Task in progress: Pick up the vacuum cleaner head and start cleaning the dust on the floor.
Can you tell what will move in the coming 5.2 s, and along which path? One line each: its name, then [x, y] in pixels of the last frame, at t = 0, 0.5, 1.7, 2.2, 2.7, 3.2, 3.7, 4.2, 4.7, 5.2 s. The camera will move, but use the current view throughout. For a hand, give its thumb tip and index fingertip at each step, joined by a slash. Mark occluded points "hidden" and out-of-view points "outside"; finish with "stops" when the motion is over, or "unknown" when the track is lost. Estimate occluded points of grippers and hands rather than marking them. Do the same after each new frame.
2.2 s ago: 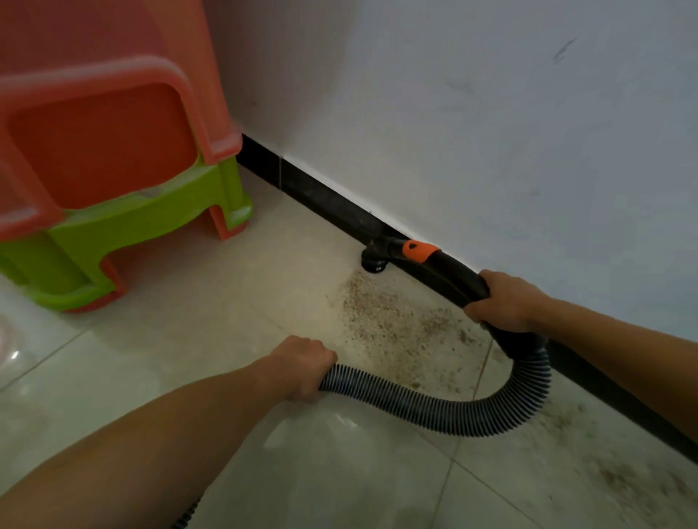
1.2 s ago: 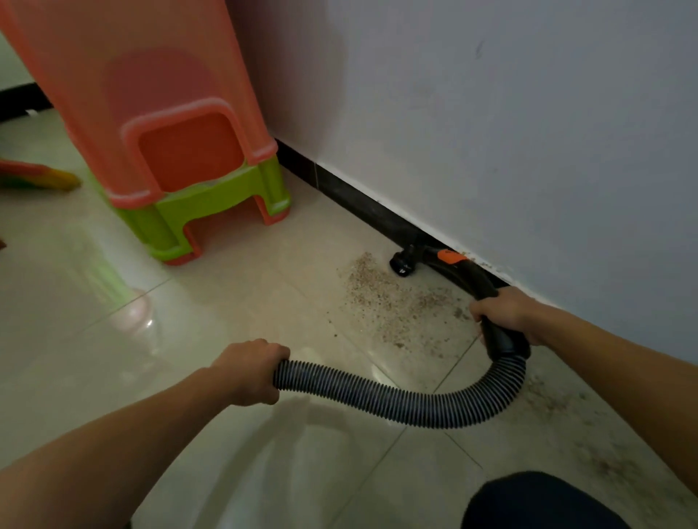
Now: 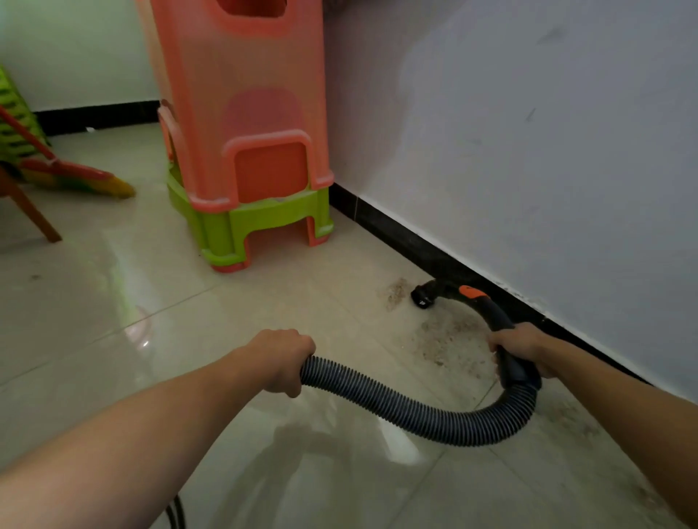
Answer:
black vacuum hose with orange-trimmed handle and nozzle: [494, 315] [465, 298] [462, 319] [534, 338] [541, 378] [514, 368] [543, 398] [518, 405] [507, 404] [488, 393]
left hand: [296, 381]/[304, 361] [301, 387]/[309, 368] [286, 409]/[295, 387] [319, 399]/[326, 379] [319, 407]/[330, 392] [339, 390]/[351, 377] [336, 415]/[351, 397] [315, 425]/[331, 408] [301, 436]/[315, 416] [275, 441]/[293, 420]
right hand: [492, 354]/[500, 347] [462, 331]/[470, 327] [458, 354]/[467, 345] [524, 377]/[537, 373] [520, 410]/[534, 405] [504, 405]/[514, 395] [532, 441]/[543, 427] [514, 452]/[520, 439] [509, 455]/[512, 436] [481, 436]/[490, 420]

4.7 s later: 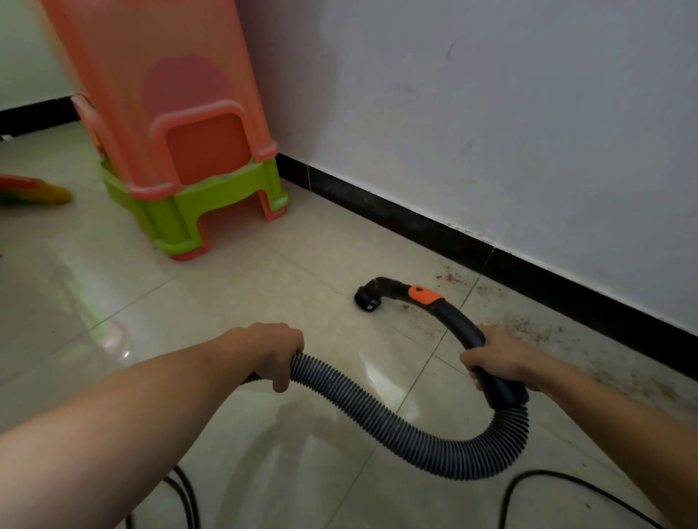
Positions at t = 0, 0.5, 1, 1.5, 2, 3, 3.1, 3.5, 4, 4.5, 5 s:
black vacuum hose with orange-trimmed handle and nozzle: [458, 323] [441, 317] [450, 303] [488, 276] [536, 319] [591, 387] [590, 385] [542, 352] [508, 340] [581, 386] [558, 377]
left hand: [278, 387]/[289, 368] [254, 397]/[269, 376] [290, 383]/[302, 362] [329, 373]/[338, 352] [306, 363]/[318, 345] [372, 398]/[389, 384] [365, 401]/[381, 386] [333, 382]/[346, 364] [324, 384]/[337, 365] [365, 430]/[378, 408] [343, 424]/[353, 397]
right hand: [466, 366]/[469, 351] [441, 357]/[449, 342] [454, 336]/[463, 318] [499, 305]/[512, 289] [529, 359]/[537, 355] [593, 436]/[601, 420] [590, 437]/[597, 425] [539, 395]/[545, 386] [510, 381]/[512, 366] [590, 438]/[594, 424] [568, 425]/[570, 410]

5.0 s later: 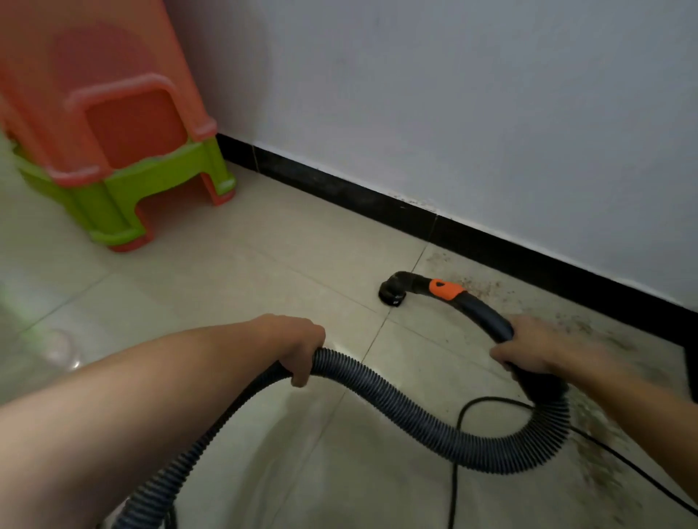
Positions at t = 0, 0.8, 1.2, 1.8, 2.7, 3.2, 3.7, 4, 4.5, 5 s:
black vacuum hose with orange-trimmed handle and nozzle: [484, 316] [458, 254] [537, 294] [562, 337] [535, 310] [569, 341] [578, 383] [551, 352] [492, 286] [447, 260]
left hand: [298, 384]/[307, 359] [324, 352]/[326, 329] [353, 356]/[358, 333] [357, 354]/[371, 336] [336, 358]/[349, 340] [354, 385]/[369, 363] [358, 418]/[359, 389] [349, 404]/[351, 372] [293, 357]/[295, 330] [266, 355]/[268, 330]
right hand: [496, 357]/[497, 344] [474, 279]/[485, 265] [538, 328]/[559, 320] [557, 380]/[563, 376] [530, 349]/[540, 339] [568, 385]/[576, 374] [607, 445]/[594, 422] [558, 398]/[564, 380] [483, 321]/[495, 313] [444, 294]/[454, 284]

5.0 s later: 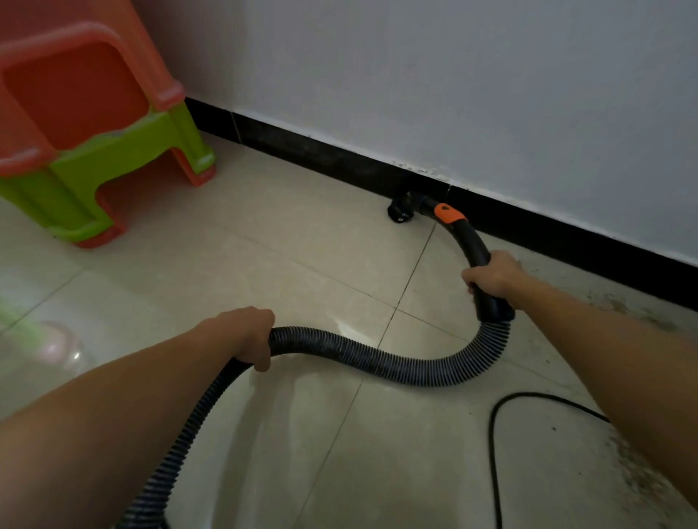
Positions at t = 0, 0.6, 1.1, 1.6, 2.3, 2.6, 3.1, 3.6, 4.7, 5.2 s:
black vacuum hose with orange-trimmed handle and nozzle: [472, 244] [575, 307] outside [660, 326] outside outside [647, 366] outside [679, 437] [640, 371]
left hand: [265, 366]/[265, 335] [361, 376]/[363, 342] [384, 370]/[386, 337] [347, 362]/[354, 333] [404, 379]/[417, 356] [405, 382]/[420, 359] [379, 384]/[392, 358] [403, 434]/[415, 393] [357, 409]/[365, 371] [374, 389]/[379, 353]
right hand: [466, 282]/[477, 269] [567, 344]/[586, 330] [661, 369]/[690, 365] [610, 361]/[628, 362] [680, 427]/[695, 424] outside [636, 416]/[647, 407] outside [662, 491]/[667, 479] [623, 412]/[647, 399]

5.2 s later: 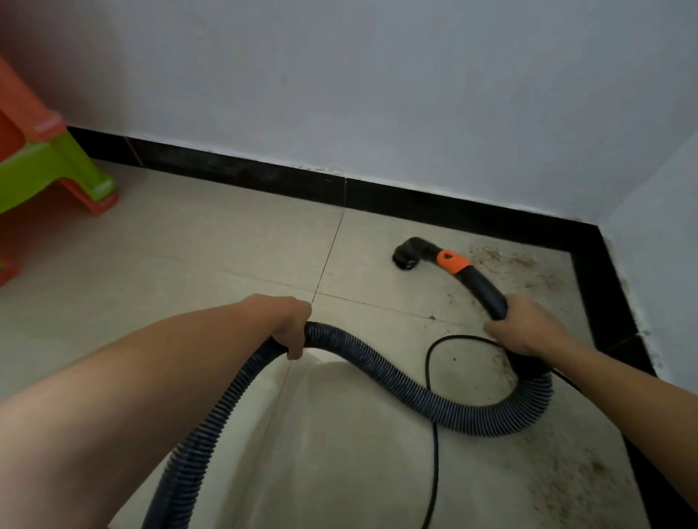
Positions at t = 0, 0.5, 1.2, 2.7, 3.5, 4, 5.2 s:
black vacuum hose with orange-trimmed handle and nozzle: [484, 291] [426, 236] [558, 324] [604, 390] [482, 350] [527, 239] [423, 136]
left hand: [293, 358]/[295, 328] [248, 359]/[250, 332] [306, 369]/[318, 348] [316, 467]/[323, 442] outside/[270, 514] outside/[235, 502] [422, 96]/[398, 106]
right hand: [487, 327]/[501, 314] [427, 265]/[443, 254] [558, 369]/[569, 363] [608, 455]/[625, 438] [511, 400]/[518, 374] [558, 278]/[567, 280] [429, 161]/[450, 169]

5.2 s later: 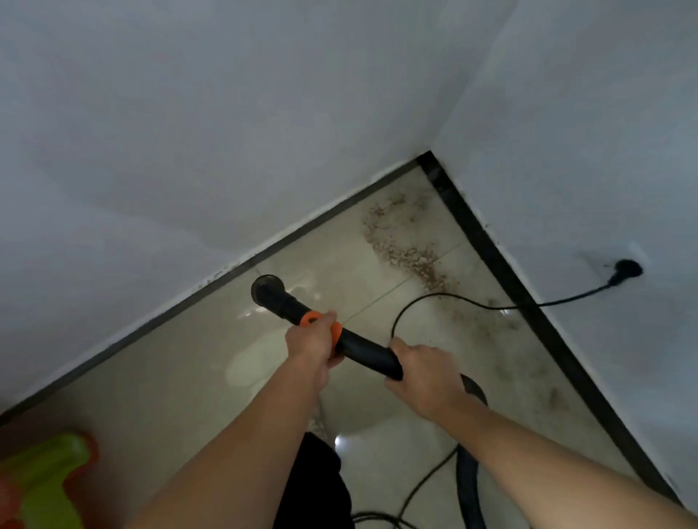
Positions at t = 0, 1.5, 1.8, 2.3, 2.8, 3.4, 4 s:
black vacuum hose with orange-trimmed handle and nozzle: [366, 352] [416, 362] [401, 351] [389, 331] [425, 287] [434, 228] [422, 243]
left hand: [335, 313]/[323, 324] [336, 280]/[333, 269] [313, 291]/[314, 276] [309, 290]/[311, 276] [318, 274]/[320, 261] stops
right hand: [385, 372]/[392, 355] [415, 377]/[422, 377] [393, 365]/[401, 367] [381, 346]/[389, 347] [409, 303]/[419, 302] [420, 246]/[431, 246] [405, 258]/[413, 258]

